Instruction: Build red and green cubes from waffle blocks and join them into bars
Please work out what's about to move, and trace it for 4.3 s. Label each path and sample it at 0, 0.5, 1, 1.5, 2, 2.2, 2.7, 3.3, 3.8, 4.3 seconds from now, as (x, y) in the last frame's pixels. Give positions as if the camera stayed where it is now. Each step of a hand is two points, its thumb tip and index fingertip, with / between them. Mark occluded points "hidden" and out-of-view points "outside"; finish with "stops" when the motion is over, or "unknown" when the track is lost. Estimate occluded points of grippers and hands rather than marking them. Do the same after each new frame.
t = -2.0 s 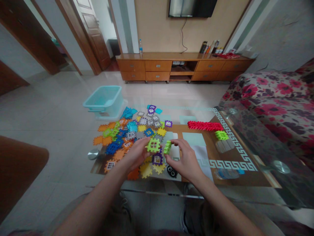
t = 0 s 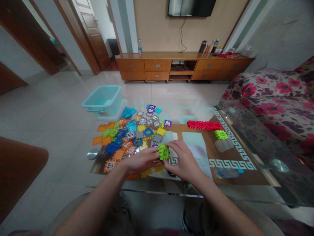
green waffle block cube: (164, 153) (163, 155) (163, 156) (162, 158) (162, 158) (162, 158) (161, 159) (161, 158) (164, 154) (164, 155)
left hand: (161, 155)/(166, 153) (162, 161)/(166, 153) (162, 162)/(165, 155) (161, 154)/(166, 156) (162, 156)/(165, 155) (162, 155)/(166, 154) (163, 155)/(165, 156) (163, 154)/(165, 156) (163, 157)/(166, 159) (164, 160)/(166, 163)
right hand: (167, 159)/(164, 146) (166, 164)/(162, 149) (166, 163)/(162, 149) (166, 167)/(161, 151) (167, 166)/(161, 150) (166, 166)/(161, 150) (166, 166)/(159, 150) (166, 165)/(159, 150) (169, 161)/(163, 146) (168, 161)/(163, 147)

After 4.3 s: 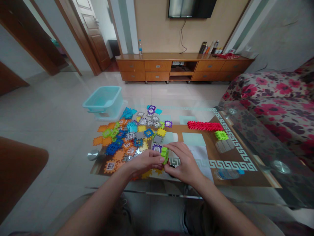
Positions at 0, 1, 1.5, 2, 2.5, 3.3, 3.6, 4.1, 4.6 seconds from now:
green waffle block cube: (164, 155) (164, 154) (164, 154) (164, 156) (164, 155) (161, 161) stops
left hand: (164, 161)/(166, 164) (165, 162)/(166, 163) (165, 162)/(166, 164) (166, 164)/(167, 165) (164, 161)/(165, 163) (163, 156)/(168, 159) stops
right hand: (169, 162)/(163, 147) (167, 162)/(162, 147) (168, 162)/(162, 147) (168, 163)/(162, 148) (167, 161)/(163, 146) (166, 166)/(159, 152) (166, 166)/(159, 152) (161, 168)/(160, 149) (161, 169)/(158, 150)

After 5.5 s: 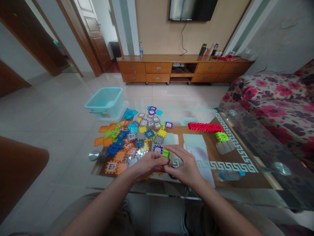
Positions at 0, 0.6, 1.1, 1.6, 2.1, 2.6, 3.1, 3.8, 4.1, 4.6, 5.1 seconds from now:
green waffle block cube: (166, 155) (166, 155) (164, 154) (167, 151) (167, 150) (168, 148) (168, 147) (167, 150) (166, 151) stops
green waffle tile: hidden hidden (163, 154) (162, 151) (161, 148) (157, 146) (157, 146) (158, 147) (159, 149) (160, 149) hidden
left hand: (168, 161)/(168, 165) (168, 162)/(168, 165) (159, 155)/(170, 157) (163, 149)/(166, 150) (166, 150)/(165, 149) (162, 149)/(162, 146) (160, 148)/(160, 146) (164, 150)/(163, 148) (166, 152)/(165, 150) (166, 152)/(166, 151) (165, 151)/(167, 153)
right hand: (168, 163)/(164, 147) (167, 163)/(163, 148) (166, 162)/(165, 145) (169, 158)/(168, 143) (169, 157)/(169, 143) (172, 154)/(173, 141) (174, 155)/(174, 141) (171, 157)/(170, 143) (170, 158)/(168, 143) (170, 158)/(168, 144) (170, 159)/(167, 146)

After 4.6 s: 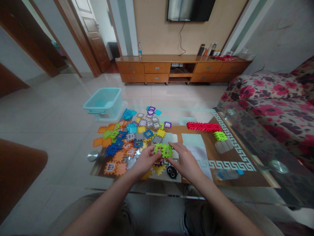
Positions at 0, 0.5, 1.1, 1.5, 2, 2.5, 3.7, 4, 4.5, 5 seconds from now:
green waffle block cube: (165, 151) (165, 152) (165, 153) (164, 153) (164, 152) (165, 152) (164, 151) (162, 153) (162, 161) (161, 163)
green waffle tile: (113, 134) (113, 134) (113, 134) (114, 134) (114, 133) (124, 134) (156, 151) (159, 153) (160, 160) (159, 163)
left hand: (165, 152)/(165, 150) (164, 151)/(165, 153) (162, 150)/(167, 153) (124, 134)/(122, 131) (121, 141)/(117, 144) (123, 136)/(122, 132) (155, 148)/(152, 148) (159, 152)/(156, 153) (161, 163)/(159, 153) (162, 166)/(158, 156)
right hand: (169, 158)/(167, 143) (169, 159)/(166, 145) (168, 160)/(165, 147) (167, 160)/(165, 146) (166, 160)/(165, 146) (165, 159)/(166, 146) (166, 158)/(166, 145) (166, 161)/(163, 147) (166, 169)/(159, 153) (166, 170)/(158, 155)

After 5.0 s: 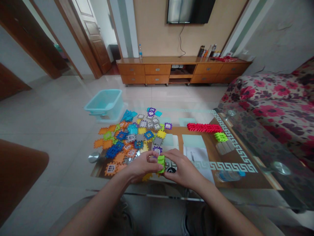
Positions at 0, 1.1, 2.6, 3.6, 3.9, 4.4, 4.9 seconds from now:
green waffle block cube: (161, 164) (161, 166) (163, 160) (158, 150) (158, 150) stops
left hand: (163, 168)/(159, 158) (162, 161)/(165, 163) (165, 163)/(165, 164) (161, 153)/(164, 149) (162, 155)/(163, 150) (164, 158)/(164, 152) (164, 158)/(164, 151)
right hand: (166, 172)/(159, 156) (163, 172)/(157, 157) (163, 167)/(161, 150) (162, 159)/(165, 152) (161, 159)/(164, 152) (161, 161)/(160, 158) (163, 161)/(161, 158)

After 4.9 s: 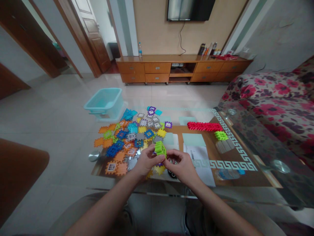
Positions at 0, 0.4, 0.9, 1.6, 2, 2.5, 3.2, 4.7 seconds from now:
green waffle block cube: (160, 149) (160, 149) (160, 149) (161, 148) (161, 148) (180, 137) (210, 136) (211, 135)
left hand: (164, 157)/(164, 150) (165, 158)/(165, 151) (165, 157)/(164, 152) (165, 157)/(165, 150) (165, 159)/(166, 147) (163, 154)/(160, 142) (156, 147)/(159, 142) (148, 143)/(159, 144)
right hand: (163, 159)/(161, 157) (160, 162)/(159, 158) (160, 161)/(160, 157) (162, 160)/(161, 156) (163, 159)/(162, 155) (180, 144)/(181, 143) (206, 139)/(211, 142) (209, 139)/(214, 143)

